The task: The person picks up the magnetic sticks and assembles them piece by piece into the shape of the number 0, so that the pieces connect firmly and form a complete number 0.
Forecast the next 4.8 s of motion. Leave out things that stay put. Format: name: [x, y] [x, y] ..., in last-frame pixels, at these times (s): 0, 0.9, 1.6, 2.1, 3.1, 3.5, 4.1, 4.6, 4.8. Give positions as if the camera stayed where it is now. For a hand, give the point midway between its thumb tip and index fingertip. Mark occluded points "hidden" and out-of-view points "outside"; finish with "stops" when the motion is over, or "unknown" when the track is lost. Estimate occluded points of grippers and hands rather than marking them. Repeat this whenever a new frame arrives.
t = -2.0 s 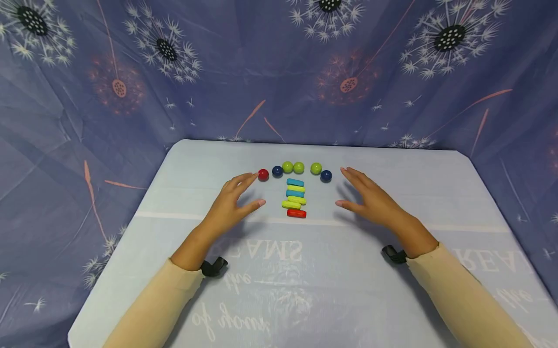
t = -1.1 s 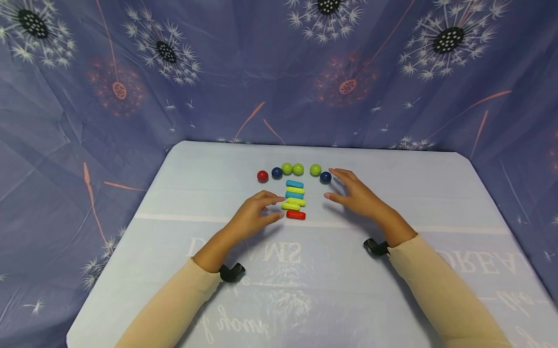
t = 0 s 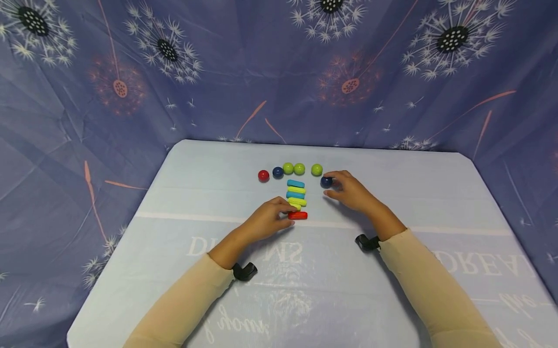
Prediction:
dark blue magnetic ball: [326, 182] [320, 205] [315, 214] stops
left hand: [295, 218] [296, 218] [297, 215] [296, 216] [275, 184] [270, 177] [269, 176] [267, 180] [266, 182]
right hand: [326, 185] [320, 207] [314, 216] stops

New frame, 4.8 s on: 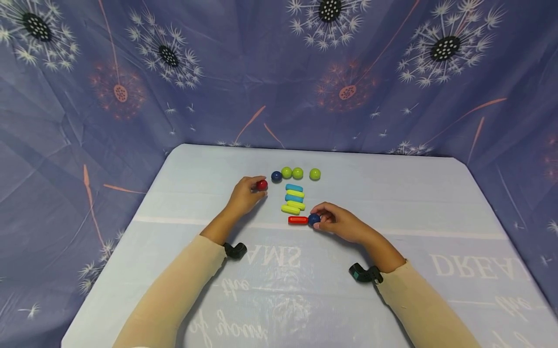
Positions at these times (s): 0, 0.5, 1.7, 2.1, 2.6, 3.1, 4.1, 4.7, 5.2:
red magnetic ball: [262, 186] [263, 193] [275, 214] [280, 219] stops
yellow-green magnetic stick: [290, 210] [290, 210] [290, 210] [290, 210] [290, 210] [290, 210] [290, 210] [271, 205] [263, 220]
left hand: [265, 186] [266, 194] [277, 216] [282, 220] [284, 215] [283, 206] [284, 210] [269, 202] [266, 209]

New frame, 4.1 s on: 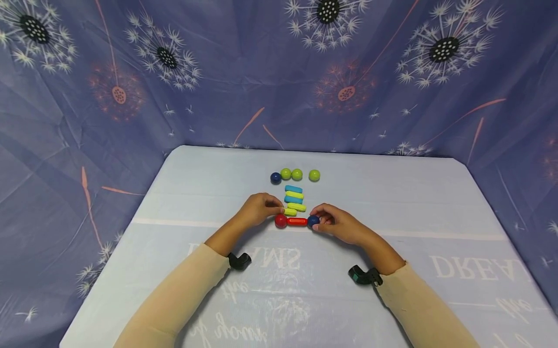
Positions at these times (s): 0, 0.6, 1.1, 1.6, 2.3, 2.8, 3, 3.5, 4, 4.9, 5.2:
yellow-green magnetic stick: [289, 212] [270, 206] [261, 221] [273, 238] [277, 235] stops
left hand: [283, 212] [268, 204] [265, 210] [276, 224] [282, 222] [283, 220] stops
right hand: [313, 222] [313, 223] [313, 222] [313, 222] [313, 222] [313, 220] [313, 220] [316, 208] [321, 181] [314, 173] [315, 175]

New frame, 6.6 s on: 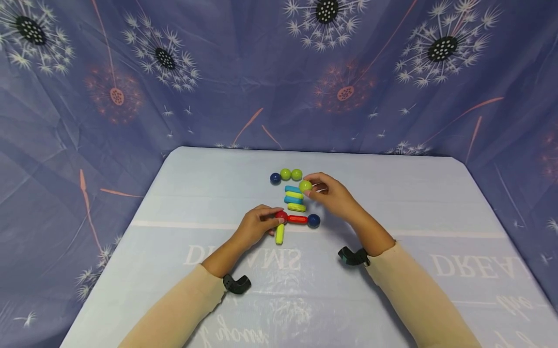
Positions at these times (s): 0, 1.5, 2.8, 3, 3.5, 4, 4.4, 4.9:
lime green magnetic ball: [305, 187] [284, 245] [278, 250] stops
left hand: [283, 217] [283, 217] [283, 217] [283, 217] [283, 218] [283, 214] [289, 206] [299, 209]
right hand: [305, 186] [283, 247] [282, 244] [288, 234] [305, 217] [306, 223] stops

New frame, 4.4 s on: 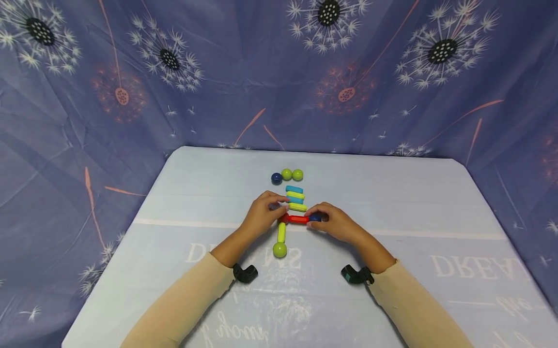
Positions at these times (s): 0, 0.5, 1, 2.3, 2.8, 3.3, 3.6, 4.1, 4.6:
dark blue magnetic ball: [316, 219] [316, 219] [315, 220] [314, 217] [315, 211] stops
red magnetic stick: [298, 220] [299, 220] [298, 221] [297, 218] [298, 213] [298, 208] stops
red magnetic ball: [283, 218] hidden hidden [283, 216] [282, 212] [283, 206] stops
yellow-green magnetic stick: [282, 233] [281, 234] [281, 234] [281, 231] [281, 226] [282, 221] stops
lime green magnetic ball: [280, 250] [279, 250] [279, 251] [280, 248] [281, 243] [280, 237] stops
yellow-green magnetic stick: [297, 207] [298, 208] [299, 209] [276, 197] [271, 207] [270, 220] [270, 230] [270, 248] [277, 255]
left hand: [290, 205] [300, 209] [301, 211] [277, 198] [273, 203] [272, 215] [272, 225] [272, 239] [279, 241]
right hand: [307, 221] [306, 222] [306, 222] [305, 221] [305, 214] stops

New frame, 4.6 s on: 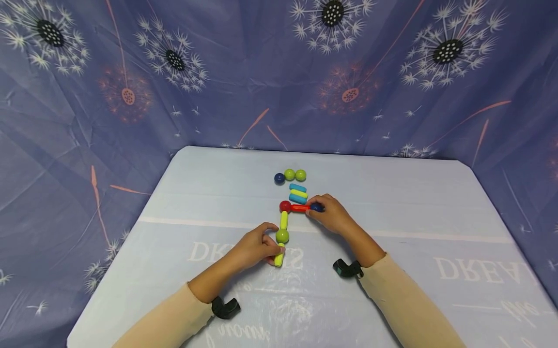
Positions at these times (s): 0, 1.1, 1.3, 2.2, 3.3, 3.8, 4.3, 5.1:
lime green magnetic ball: [301, 175] [301, 175] [301, 175] [301, 175] [301, 176] [302, 176] [307, 174] [295, 200]
right hand: [307, 210] [306, 211] [306, 210] [309, 182] [301, 176] [303, 175] [306, 173] [294, 200]

